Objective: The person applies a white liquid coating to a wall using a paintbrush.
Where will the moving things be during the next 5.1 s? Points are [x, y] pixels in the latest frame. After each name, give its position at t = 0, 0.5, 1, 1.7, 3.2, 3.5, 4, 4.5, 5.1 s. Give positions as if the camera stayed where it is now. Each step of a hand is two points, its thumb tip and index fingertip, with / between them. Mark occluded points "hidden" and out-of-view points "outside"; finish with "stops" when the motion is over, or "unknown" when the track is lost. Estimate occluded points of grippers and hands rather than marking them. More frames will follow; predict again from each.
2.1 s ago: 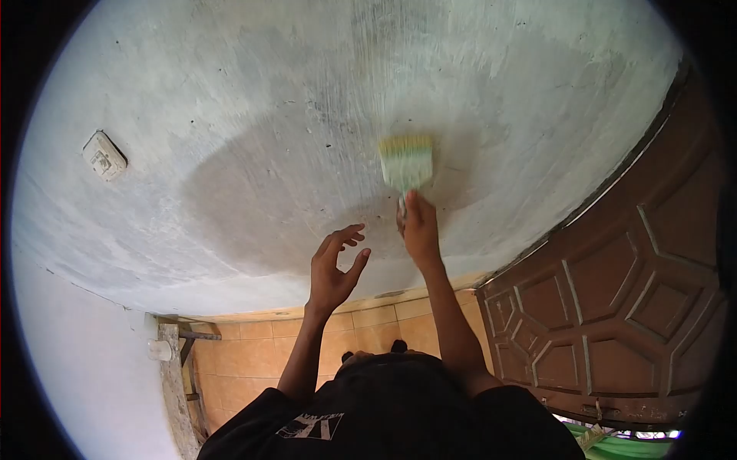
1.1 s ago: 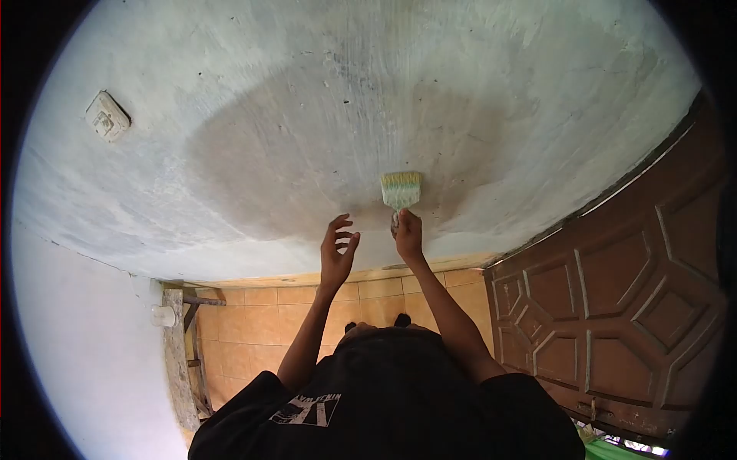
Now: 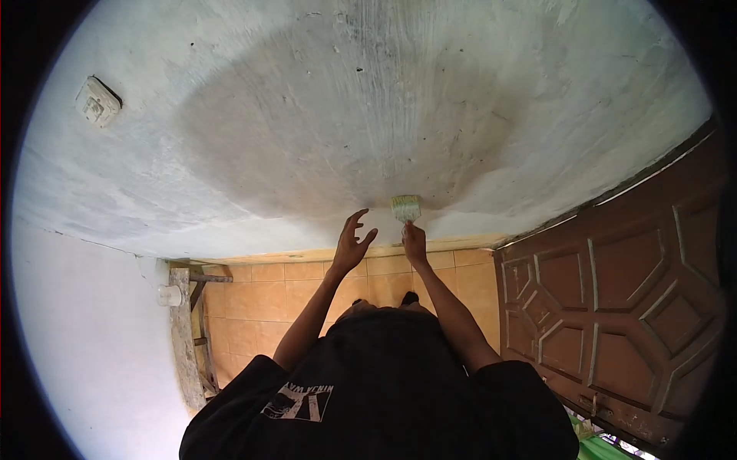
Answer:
wide green paintbrush: [407, 213] [409, 218] [414, 218] [420, 215] [391, 118] [385, 206] [369, 198] [360, 205] [383, 200]
left hand: [376, 232]/[367, 212] [387, 237]/[381, 217] [384, 237]/[378, 218] [388, 236]/[382, 218] [326, 181]/[327, 170] [312, 205]/[313, 195] [310, 207]/[310, 197] [308, 206]/[309, 196] [339, 209]/[341, 200]
right hand: [408, 223]/[407, 240] [410, 229]/[412, 246] [416, 228]/[414, 245] [424, 223]/[422, 242] [395, 145]/[393, 174] [388, 218]/[389, 239] [372, 209]/[373, 228] [364, 214]/[368, 231] [392, 210]/[387, 230]

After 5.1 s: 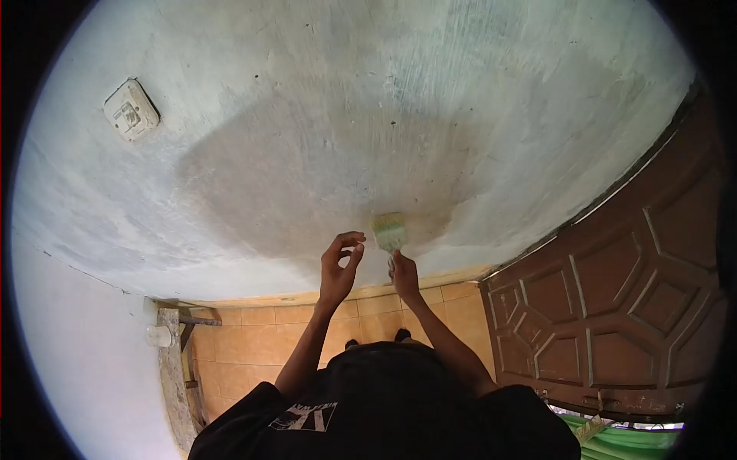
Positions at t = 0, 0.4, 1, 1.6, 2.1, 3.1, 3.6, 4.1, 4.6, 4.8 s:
wide green paintbrush: [390, 237] [427, 206] [438, 224] [439, 238] [448, 210] [439, 242] [404, 249] [270, 316] [202, 357] [183, 349]
left hand: [361, 244]/[362, 236] [382, 237]/[382, 228] [401, 238]/[401, 231] [406, 255]/[405, 250] [416, 254]/[415, 249] [403, 260]/[402, 254] [366, 280]/[365, 273] [247, 363]/[245, 355] [195, 395]/[192, 389] [181, 390]/[179, 385]
right hand: [400, 245]/[395, 264] [428, 220]/[426, 240] [440, 234]/[438, 251] [441, 247]/[438, 263] [450, 220]/[444, 240] [445, 253]/[439, 272] [406, 266]/[405, 284] [281, 330]/[288, 346] [209, 363]/[222, 376] [189, 353]/[202, 368]

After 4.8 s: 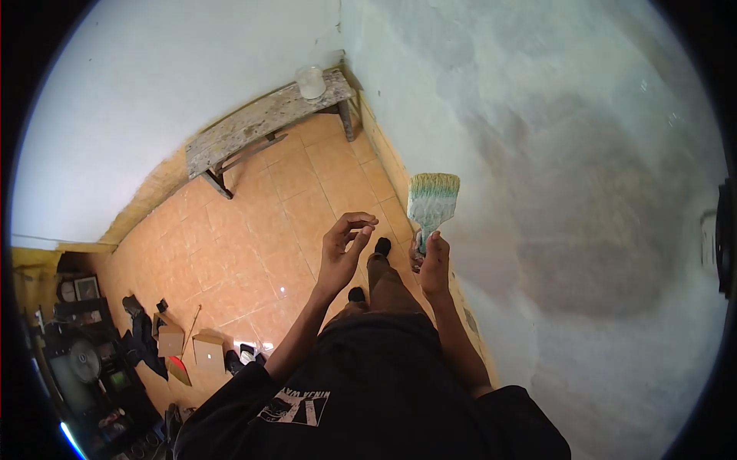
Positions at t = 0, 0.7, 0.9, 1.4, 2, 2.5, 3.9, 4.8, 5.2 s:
wide green paintbrush: [432, 210] [321, 62] [299, 46] [295, 29] [310, 70] [308, 77] [304, 79] [309, 70] [307, 71]
left hand: [370, 229]/[372, 220] [280, 75]/[282, 73] [260, 54]/[262, 53] [262, 37]/[264, 38] [289, 64]/[288, 66] [295, 71]/[296, 69] stops
right hand: [436, 227]/[416, 246] [326, 69]/[320, 89] [302, 51]/[295, 69] [298, 30]/[292, 43] [314, 68]/[322, 73] [309, 77]/[319, 71] [308, 77]/[312, 75] [312, 69]/[312, 69] [311, 69]/[311, 70]

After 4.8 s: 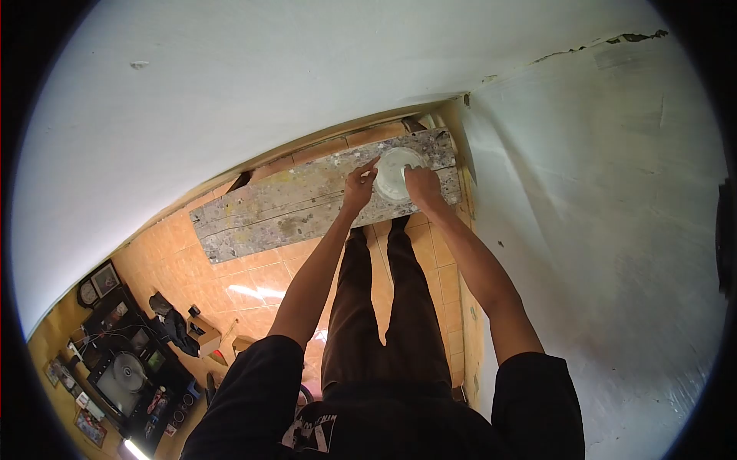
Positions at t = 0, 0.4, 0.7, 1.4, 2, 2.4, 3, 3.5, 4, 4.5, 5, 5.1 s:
wide green paintbrush: [404, 172] [399, 174] [398, 179] [400, 175] [400, 179] [409, 173] [416, 181] [550, 283] [591, 444] outside outside outside
left hand: [377, 169]/[378, 159] [376, 170]/[378, 159] [377, 170]/[378, 159] [376, 171]/[377, 161] [378, 169]/[379, 160] [378, 165]/[378, 156] [367, 161]/[367, 151] [451, 209]/[456, 195] [589, 395]/[595, 376] [578, 454]/[582, 443] [554, 455]/[559, 446] [548, 455]/[551, 448]
right hand: [411, 176]/[410, 168] [409, 175]/[408, 170] [408, 178]/[407, 170] [408, 181]/[412, 174] [409, 182]/[415, 173] [419, 182]/[430, 177] [424, 201]/[424, 196] [536, 316]/[517, 303] [577, 455]/[574, 442] outside outside outside

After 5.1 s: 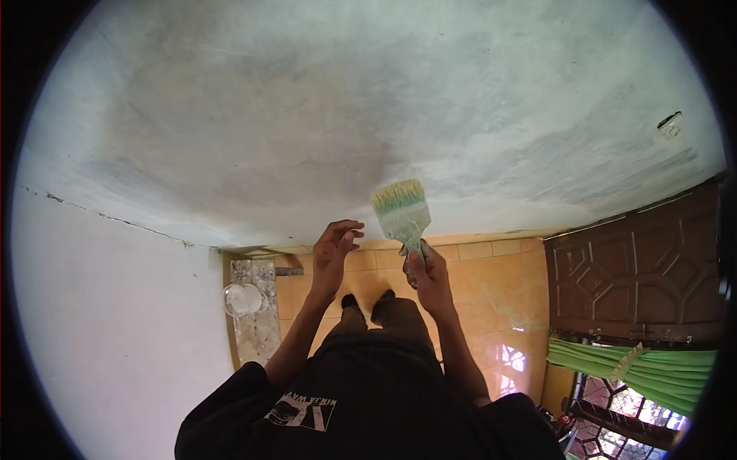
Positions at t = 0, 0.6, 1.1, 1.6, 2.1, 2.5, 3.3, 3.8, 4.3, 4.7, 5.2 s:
wide green paintbrush: [405, 221] [533, 220] [573, 218] [597, 210] [620, 208] [622, 211] [633, 221] [659, 207] [679, 184] [666, 187] [664, 191]
left hand: [352, 234]/[358, 226] [489, 230]/[489, 223] [542, 222]/[542, 217] [571, 208]/[570, 205] [597, 204]/[594, 201] [601, 211]/[598, 208] [618, 226]/[616, 224] [639, 216]/[636, 214] stops
right hand: [414, 250]/[405, 256] [536, 246]/[524, 249] [575, 240]/[566, 243] [600, 225]/[592, 229] [623, 220]/[615, 224] [624, 223]/[618, 228] [635, 232]/[630, 237] [659, 217]/[654, 218] [678, 195]/[673, 195] [666, 196]/[661, 197] [664, 200]/[658, 201]

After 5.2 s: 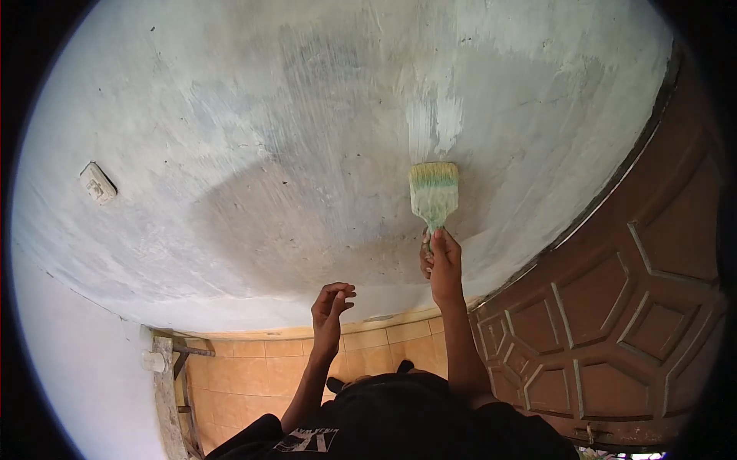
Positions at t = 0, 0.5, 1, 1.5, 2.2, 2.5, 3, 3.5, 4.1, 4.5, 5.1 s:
wide green paintbrush: [434, 202] [436, 201] [440, 197] [437, 202] [432, 163] [431, 187] [430, 177] [431, 180] [427, 198] [424, 167] [427, 188]
left hand: [342, 292]/[348, 287] [353, 290]/[358, 285] [362, 288]/[368, 285] unknown
right hand: [439, 223]/[424, 236] [439, 218]/[426, 234] [444, 216]/[431, 233] [442, 220]/[429, 238] [435, 191]/[420, 211] [435, 210]/[423, 229] [434, 205]/[423, 226] [434, 207]/[423, 226] [430, 219]/[423, 239] [429, 198]/[418, 220] [430, 214]/[421, 235]

